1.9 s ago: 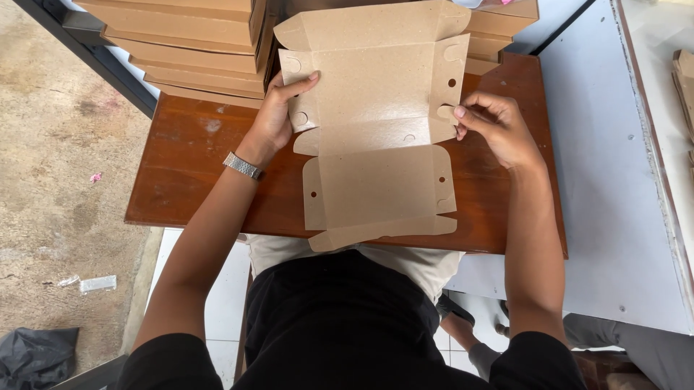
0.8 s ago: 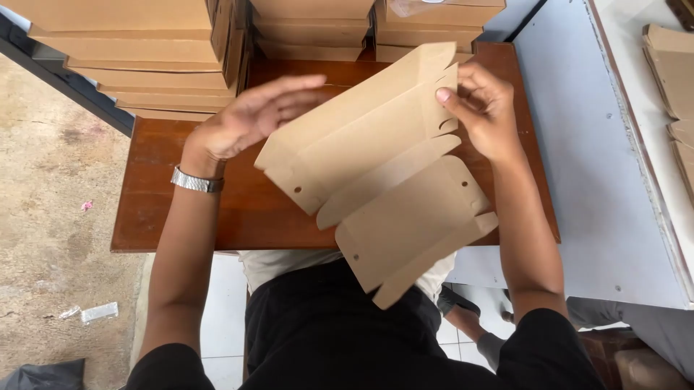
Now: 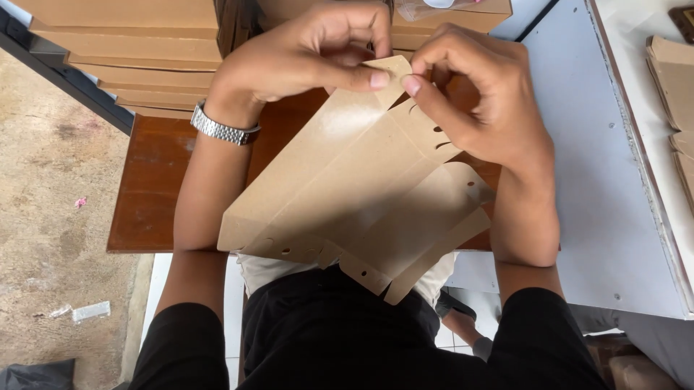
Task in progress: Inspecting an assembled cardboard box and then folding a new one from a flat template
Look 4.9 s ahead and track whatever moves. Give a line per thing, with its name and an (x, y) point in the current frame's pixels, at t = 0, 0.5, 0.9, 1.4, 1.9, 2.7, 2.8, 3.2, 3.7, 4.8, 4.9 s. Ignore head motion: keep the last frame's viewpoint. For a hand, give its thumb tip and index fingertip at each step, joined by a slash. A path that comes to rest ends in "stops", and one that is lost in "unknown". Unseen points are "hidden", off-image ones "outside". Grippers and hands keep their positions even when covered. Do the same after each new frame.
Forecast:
flat brown cardboard box template: (363, 193) (364, 194) (361, 202) (361, 197) (362, 199) (358, 185) (358, 185) (347, 181) (355, 189) (366, 162) (366, 162)
left hand: (389, 83)/(372, 69) (390, 76)/(382, 88) (383, 84)/(362, 98) (385, 75)/(382, 84) (387, 72)/(382, 85) (392, 57)/(370, 66) (392, 60)/(366, 70) (377, 37)/(358, 64) (375, 107)/(349, 81) (337, 57)/(353, 11) (333, 71)/(345, 8)
right hand: (407, 73)/(423, 84) (399, 81)/(414, 93) (391, 91)/(407, 102) (396, 80)/(413, 91) (398, 80)/(414, 92) (394, 70)/(409, 83) (394, 71)/(409, 83) (403, 76)/(417, 88) (395, 79)/(404, 95) (428, 81)/(435, 93) (419, 84)/(431, 97)

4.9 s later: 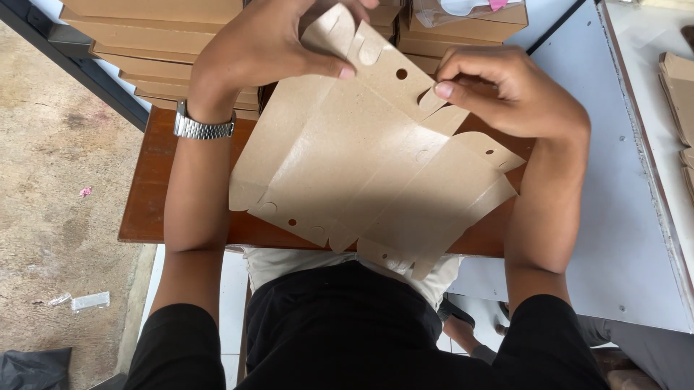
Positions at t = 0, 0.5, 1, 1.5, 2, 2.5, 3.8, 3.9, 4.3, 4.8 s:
flat brown cardboard box template: (380, 163) (372, 168) (370, 161) (376, 164) (373, 160) (351, 127) (302, 143) (305, 149) (299, 150) (308, 153)
left hand: (353, 72)/(369, 10) (399, 124)/(393, 96) (388, 116)/(390, 101) (411, 113)/(401, 109) (408, 108)/(399, 104) (359, 69)/(359, 62) (388, 75)/(380, 81) (400, 81)/(375, 88) (403, 90)/(369, 84) (427, 84)/(426, 80)
right hand: (436, 87)/(448, 101) (412, 106)/(420, 110) (415, 108)/(428, 113) (427, 117)/(436, 119) (420, 109)/(427, 111) (499, 67)/(493, 61) (433, 88)/(451, 89) (431, 93)/(452, 93) (438, 108)/(442, 97) (437, 91)/(441, 90)

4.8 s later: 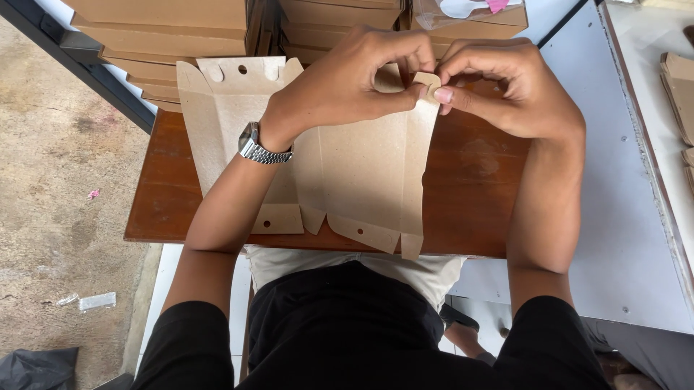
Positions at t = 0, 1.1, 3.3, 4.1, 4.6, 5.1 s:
flat brown cardboard box template: (309, 157) (307, 154) (505, 95) (476, 122) (460, 118) (462, 118)
left hand: (425, 89)/(424, 86) (434, 90)/(427, 84) (365, 49)/(401, 33) (420, 41)/(421, 33) (428, 48)/(420, 62) (429, 55)/(428, 67)
right hand: (436, 96)/(440, 95) (434, 94)/(438, 92) (642, 11)/(623, 60) (455, 34)/(485, 21) (448, 43)/(457, 43) (449, 45)/(462, 58)

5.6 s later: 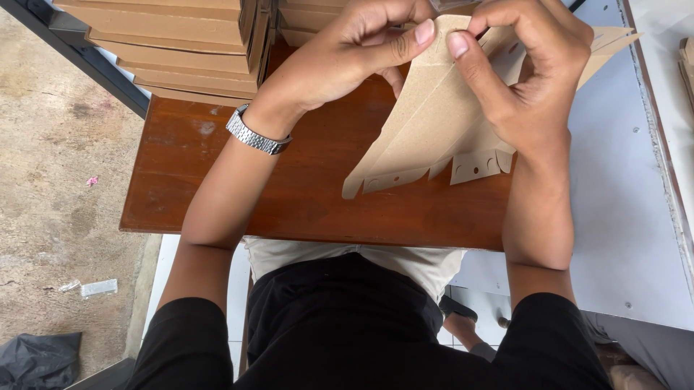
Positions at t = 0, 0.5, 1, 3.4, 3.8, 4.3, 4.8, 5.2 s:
flat brown cardboard box template: (466, 106) (465, 96) (458, 119) (415, 126) (393, 205) (375, 226) (366, 229) (365, 230)
left hand: (433, 30)/(419, 59) (414, 12)/(427, 30) (440, 78)/(453, 4) outside/(337, 4) (412, 144)/(413, 109) (382, 157)/(387, 148) (371, 164)/(375, 157) (370, 161)/(376, 157)
right hand: (459, 23)/(471, 41) (503, 5)/(491, 19) (481, 6)/(489, 16) (482, 76)/(502, 75) (412, 139)/(417, 134) (392, 158)/(389, 157) (383, 157)/(382, 156) (384, 154)/(378, 153)

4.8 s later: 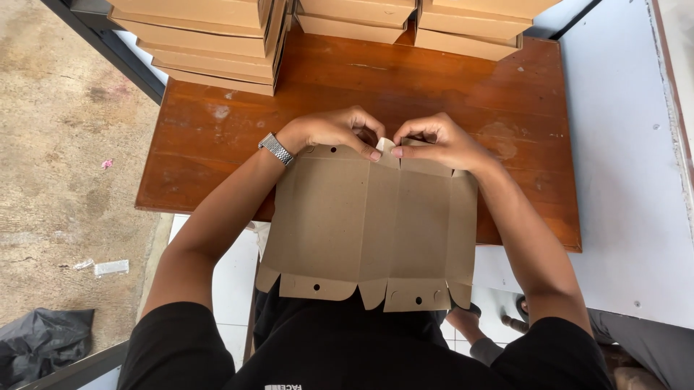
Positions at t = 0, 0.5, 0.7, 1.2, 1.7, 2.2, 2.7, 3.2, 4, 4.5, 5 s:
flat brown cardboard box template: (374, 225) (373, 226) (366, 220) (368, 224) (369, 221) (362, 212) (360, 207) stops
left hand: (381, 161)/(386, 154) (381, 157)/(386, 153) (372, 154)/(378, 150) (384, 160)/(394, 147) (390, 157)/(402, 138) (377, 138)/(385, 132) (376, 134)/(382, 122) (404, 127)/(411, 117) (414, 121)/(418, 102) (427, 108)/(428, 102) (425, 105)/(423, 104)
right hand: (395, 154)/(393, 153) (395, 151)/(389, 150) (402, 147)/(392, 140) (405, 139)/(396, 134) (411, 134)/(404, 128) (427, 115)/(420, 114) (424, 112)/(419, 103) (428, 98)/(422, 98) (436, 102)/(432, 101) stops

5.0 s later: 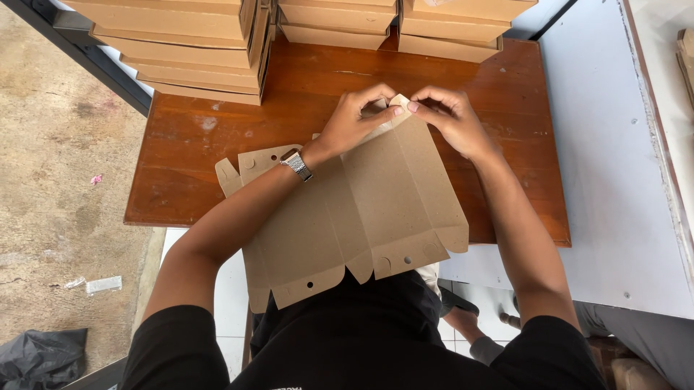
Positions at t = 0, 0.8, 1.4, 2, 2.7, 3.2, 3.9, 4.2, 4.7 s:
flat brown cardboard box template: (343, 208) (343, 209) (341, 210) (364, 166) (366, 164) (364, 163) (357, 165) stops
left hand: (402, 110)/(400, 109) (398, 113)/(399, 110) (396, 119)/(393, 101) (365, 122)/(369, 105) (382, 135)/(376, 112) (406, 166)/(423, 141) (400, 184)/(417, 159) stops
right hand: (408, 105)/(406, 106) (408, 107)/(403, 109) (403, 117)/(402, 118) (423, 114)/(446, 112) (427, 94)/(434, 122) (421, 145)/(418, 129) (426, 122)/(429, 119) (428, 126)/(436, 128) (430, 147)/(434, 145)

